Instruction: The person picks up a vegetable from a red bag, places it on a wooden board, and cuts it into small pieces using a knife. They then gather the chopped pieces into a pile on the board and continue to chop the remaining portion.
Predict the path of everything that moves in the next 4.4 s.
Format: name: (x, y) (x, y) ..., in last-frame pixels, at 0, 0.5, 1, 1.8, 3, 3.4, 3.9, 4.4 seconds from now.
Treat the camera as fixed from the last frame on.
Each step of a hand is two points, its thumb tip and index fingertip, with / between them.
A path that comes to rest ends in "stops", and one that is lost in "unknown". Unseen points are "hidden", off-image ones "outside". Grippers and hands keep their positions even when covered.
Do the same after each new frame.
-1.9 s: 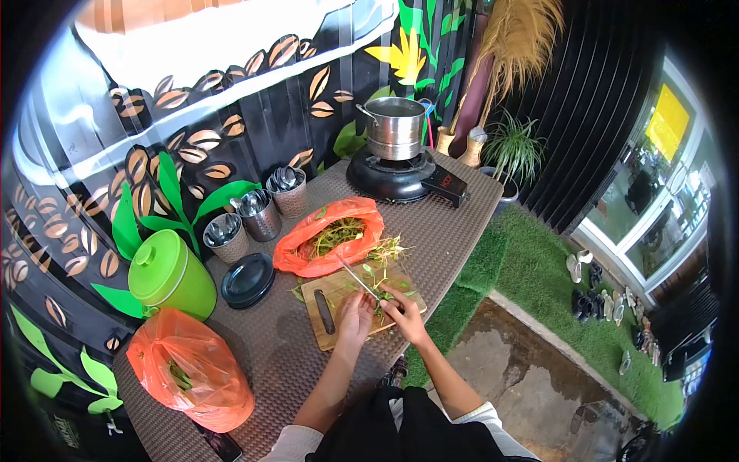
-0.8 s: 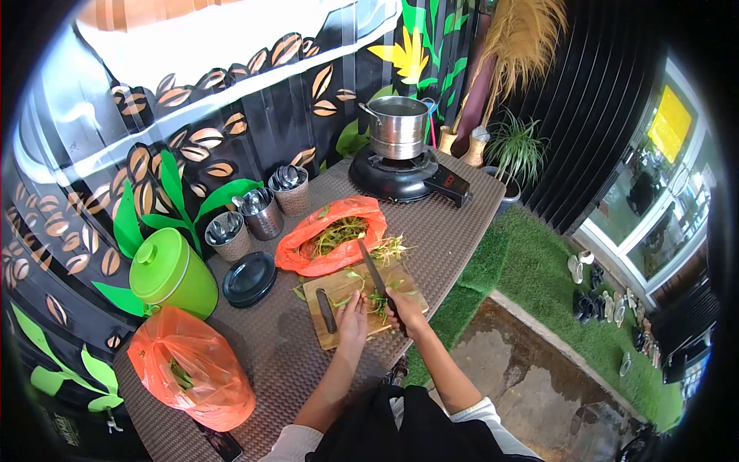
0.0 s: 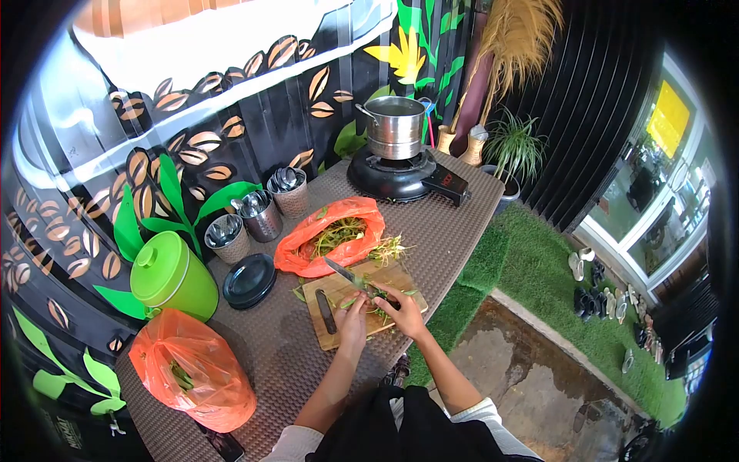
kitchen knife with black handle: (360, 284) (384, 283) (368, 294) (369, 296) (356, 291) (380, 293) (368, 298) (361, 303)
left hand: (362, 294)/(359, 291) (360, 293)/(356, 291) (363, 293)/(362, 289) (367, 295)/(366, 290) (358, 298)/(362, 297) (363, 302)/(367, 303) (362, 302)/(367, 303) (363, 310)/(365, 308)
right hand: (377, 298)/(378, 281) (394, 285)/(386, 291) (378, 299)/(374, 286) (380, 304)/(374, 291) (362, 304)/(369, 294) (387, 296)/(382, 303) (379, 307)/(372, 301) (370, 314)/(371, 305)

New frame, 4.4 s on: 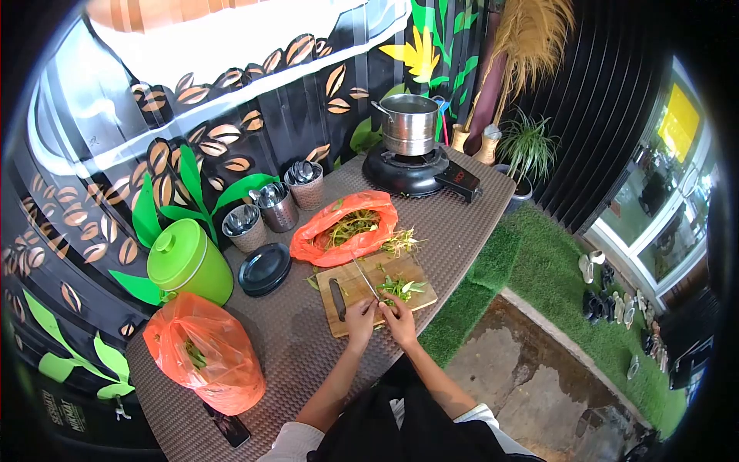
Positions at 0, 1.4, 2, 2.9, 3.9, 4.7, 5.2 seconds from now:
kitchen knife with black handle: (373, 291) (385, 286) (387, 291) (389, 288) (388, 285) (387, 285) (382, 288)
left hand: (375, 298)/(377, 297) (373, 286)/(374, 285) (378, 289)/(379, 288) (378, 286)/(381, 282) (380, 290)/(383, 287) stops
right hand: (382, 302)/(383, 294) (398, 299)/(390, 292) (399, 304)/(392, 296) (399, 303)/(394, 293) (396, 302)/(391, 291) (395, 300)/(392, 288) (389, 302)/(388, 286)

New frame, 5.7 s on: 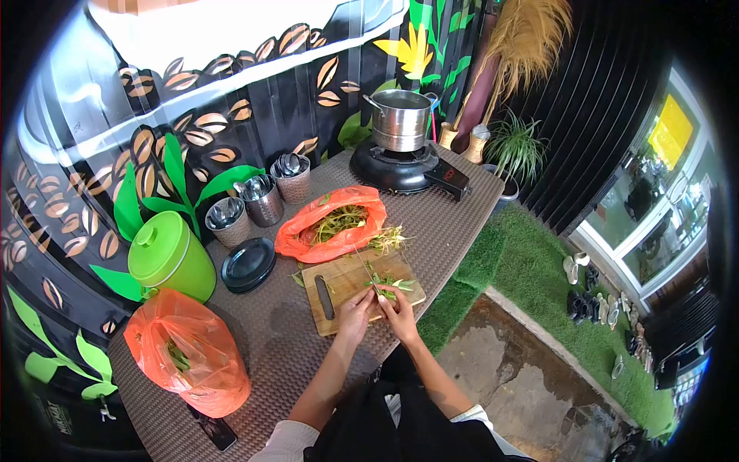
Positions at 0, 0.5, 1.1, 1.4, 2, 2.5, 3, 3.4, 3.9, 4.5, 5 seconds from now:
kitchen knife with black handle: (375, 286) (378, 281) (396, 275) (390, 275) (393, 270) (389, 267) (410, 260) (405, 257) (411, 267) (391, 297) (394, 297)
left hand: (371, 291)/(374, 284) (351, 292)/(354, 289) (363, 286)/(364, 278) (333, 288)/(327, 282) (353, 265)/(350, 263) (350, 253)/(348, 249) (375, 238)/(377, 227) (358, 243)/(365, 235) (360, 279)/(361, 271) (358, 290)/(356, 283) (352, 292)/(352, 288)
right hand: (380, 295)/(378, 284) (383, 281)/(379, 291) (404, 282)/(404, 290) (401, 281)/(407, 282) (404, 274)/(409, 275) (404, 268)/(409, 269) (419, 260)/(424, 263) (408, 263)/(413, 266) (421, 276)/(422, 281) (399, 314)/(404, 311) (398, 312)/(404, 306)

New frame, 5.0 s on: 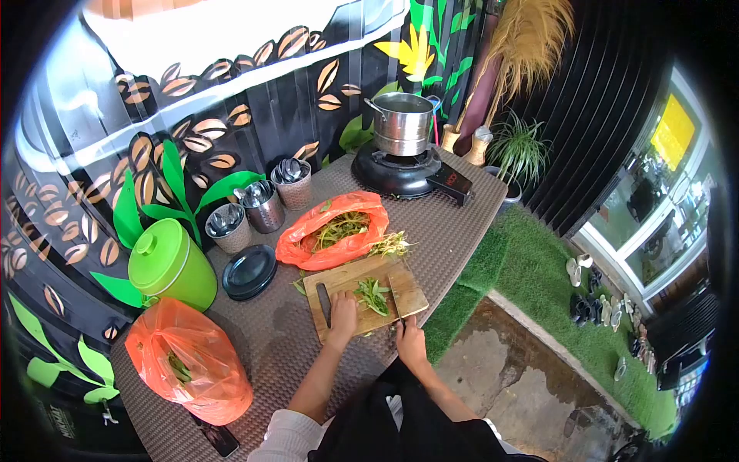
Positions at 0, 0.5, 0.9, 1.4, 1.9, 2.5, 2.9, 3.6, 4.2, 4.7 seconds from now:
left hand: (353, 300)/(353, 297) (351, 302)/(350, 296) (373, 306)/(374, 297) (363, 292)/(365, 286) (366, 282)/(371, 276) (358, 280)/(360, 276) (375, 281)/(375, 271) (355, 272)/(355, 267) (374, 279)/(373, 274) (378, 279)/(377, 279)

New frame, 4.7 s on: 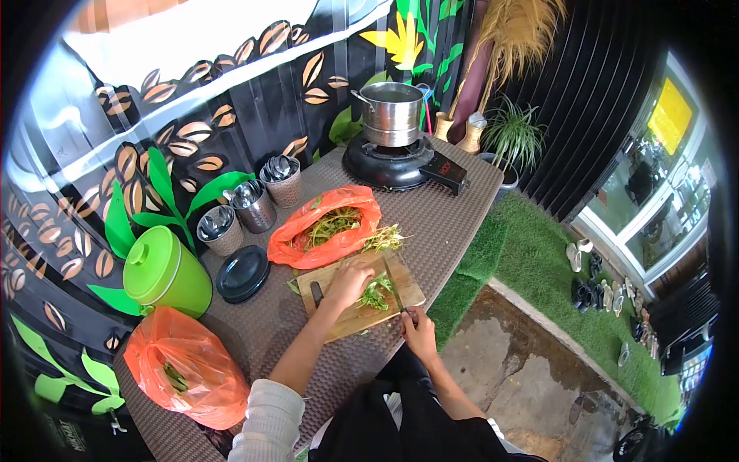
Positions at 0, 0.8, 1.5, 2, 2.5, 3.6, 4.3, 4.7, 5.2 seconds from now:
kitchen knife with black handle: (396, 293) (399, 303) (397, 302) (388, 304) (390, 307) (393, 307) (389, 305) (386, 310) (382, 313)
left hand: (371, 276)/(370, 276) (349, 270)/(347, 269) (362, 290)/(361, 283) (365, 277)/(365, 274) (366, 276)/(366, 273) (354, 280)/(354, 276) (337, 265)/(332, 259) (342, 273)/(333, 260) (354, 294)/(352, 286)
right hand: (405, 311)/(406, 309) (407, 319)/(407, 317) (405, 319)/(405, 316) (398, 322)/(399, 319) (399, 323)/(398, 322) (402, 321)/(400, 322) (399, 324)/(398, 324) (397, 328)/(397, 327) (388, 335)/(393, 329)

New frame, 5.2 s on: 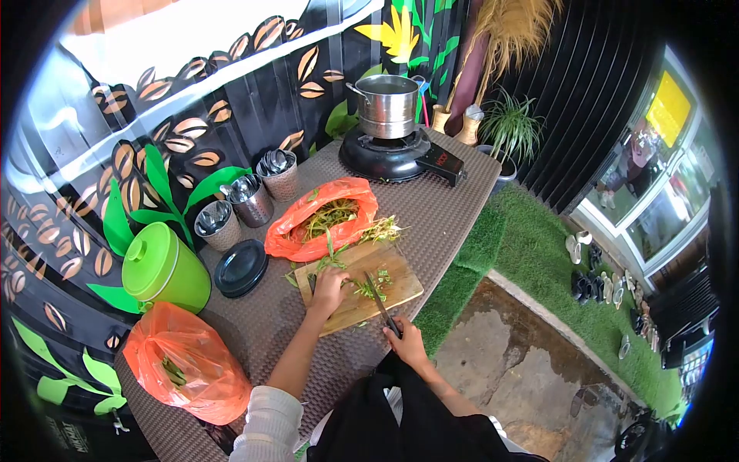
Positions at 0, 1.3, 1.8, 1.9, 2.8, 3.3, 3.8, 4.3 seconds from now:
kitchen knife with black handle: (380, 304) (376, 296) (377, 294) (376, 294) (372, 289) stops
left hand: (352, 285)/(350, 277) (358, 279)/(355, 276) (363, 289)/(357, 285) (363, 289)/(358, 285) (366, 290)/(364, 287) (364, 290)/(362, 289) stops
right hand: (386, 325)/(391, 320) (383, 313)/(389, 308) (383, 311)/(391, 306) (381, 310)/(389, 307) (377, 302)/(383, 296) (373, 309)/(382, 298) (369, 304)/(380, 298) (367, 305)/(377, 302)

